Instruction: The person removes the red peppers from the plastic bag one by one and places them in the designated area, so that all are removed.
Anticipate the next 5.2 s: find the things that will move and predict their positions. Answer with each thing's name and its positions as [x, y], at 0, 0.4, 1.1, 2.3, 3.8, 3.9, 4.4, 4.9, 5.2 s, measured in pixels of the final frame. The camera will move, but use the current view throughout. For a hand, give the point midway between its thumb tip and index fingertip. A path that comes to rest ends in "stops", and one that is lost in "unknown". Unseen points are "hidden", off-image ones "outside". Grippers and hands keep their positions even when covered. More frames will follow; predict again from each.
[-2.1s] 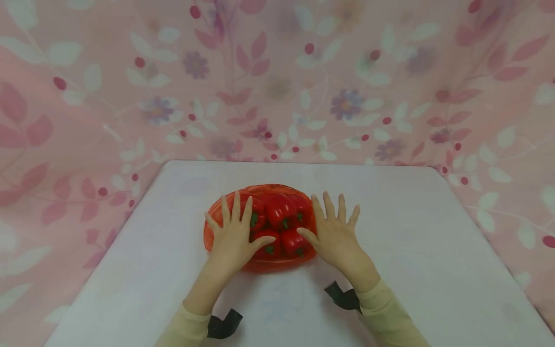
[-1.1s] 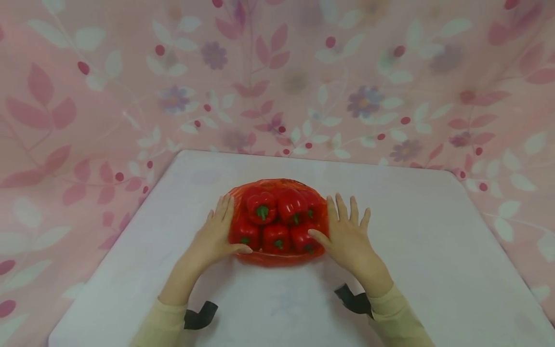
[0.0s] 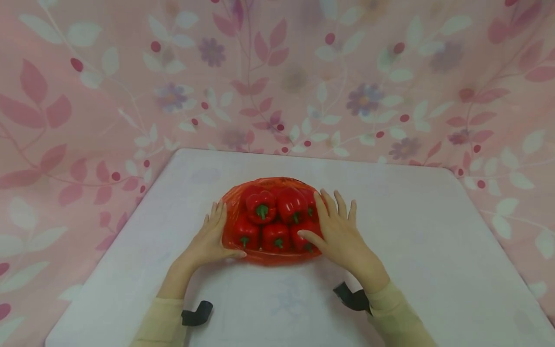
red bell pepper: [291, 205] [291, 205] [291, 205] [289, 203] [331, 190] [335, 189] [352, 185] [364, 180] [363, 182]
right hand: [306, 214] [291, 209] [284, 202] [283, 206] [323, 191] [327, 190] [346, 184] [357, 181] [357, 183]

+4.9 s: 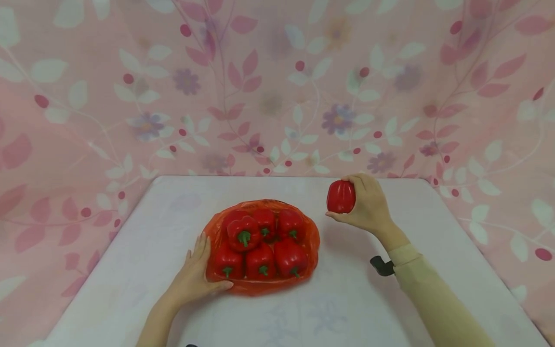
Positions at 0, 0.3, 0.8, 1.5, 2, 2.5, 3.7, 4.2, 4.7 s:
red bell pepper: [342, 197] [342, 198] [337, 199] [333, 204] stops
right hand: [336, 197] [337, 199] [331, 200] [328, 202] [328, 201] [329, 199] [307, 201] [288, 209] [268, 214]

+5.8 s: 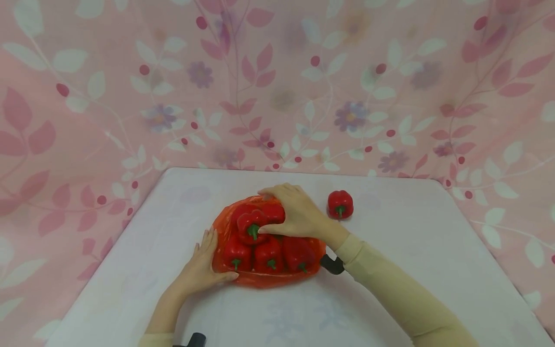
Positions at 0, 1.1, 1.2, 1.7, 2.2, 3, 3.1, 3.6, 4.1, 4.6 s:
red bell pepper: [252, 227] [252, 227] [252, 227] [252, 227] [253, 227] [254, 214] [256, 212] [267, 207] [278, 208] [292, 207]
right hand: [257, 212] [243, 211] [244, 213] [245, 218] [245, 223] [248, 216] [249, 215] [258, 208] [268, 209] [283, 207]

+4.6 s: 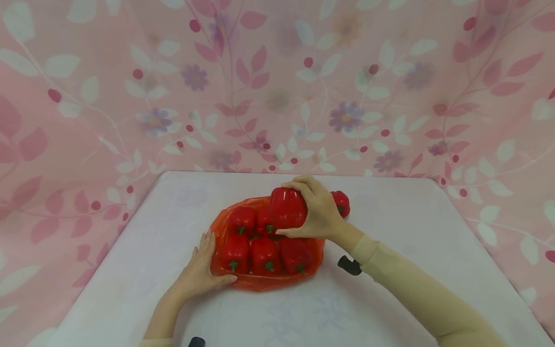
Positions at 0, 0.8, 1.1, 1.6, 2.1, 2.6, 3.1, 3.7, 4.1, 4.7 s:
red bell pepper: [288, 208] [309, 208] [320, 207] [337, 205] [353, 203] [369, 199] [377, 199] [382, 195] [375, 196] [367, 202]
right hand: [279, 209] [301, 208] [314, 206] [332, 203] [348, 201] [364, 197] [372, 196] [376, 194] [371, 197] [364, 201]

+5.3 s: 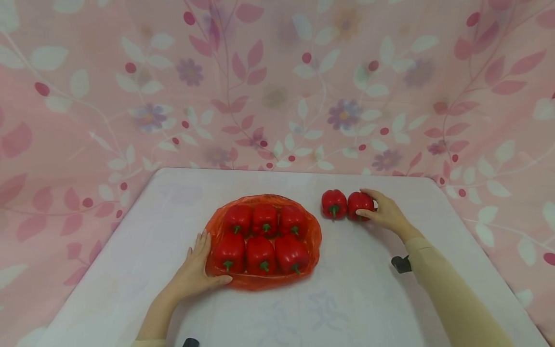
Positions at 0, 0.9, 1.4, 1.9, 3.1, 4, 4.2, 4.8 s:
right hand: [359, 202] [360, 192] [351, 191] [333, 197] [295, 225] [280, 242] [279, 246] [278, 251]

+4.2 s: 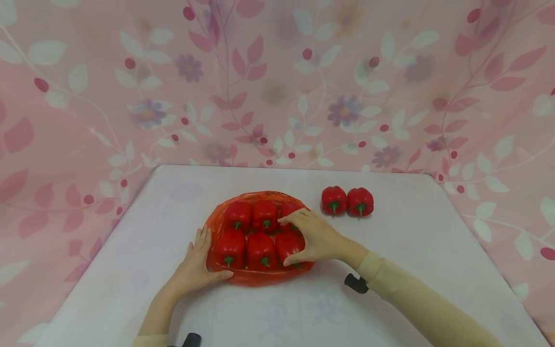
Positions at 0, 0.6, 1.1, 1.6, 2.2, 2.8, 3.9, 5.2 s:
red bell pepper: [291, 248] [290, 247] [289, 249] [290, 244] [299, 221] [318, 212] [353, 211] [384, 210]
right hand: [280, 243] [279, 248] [277, 253] [279, 246] [292, 221] [310, 213] [348, 211] [378, 208]

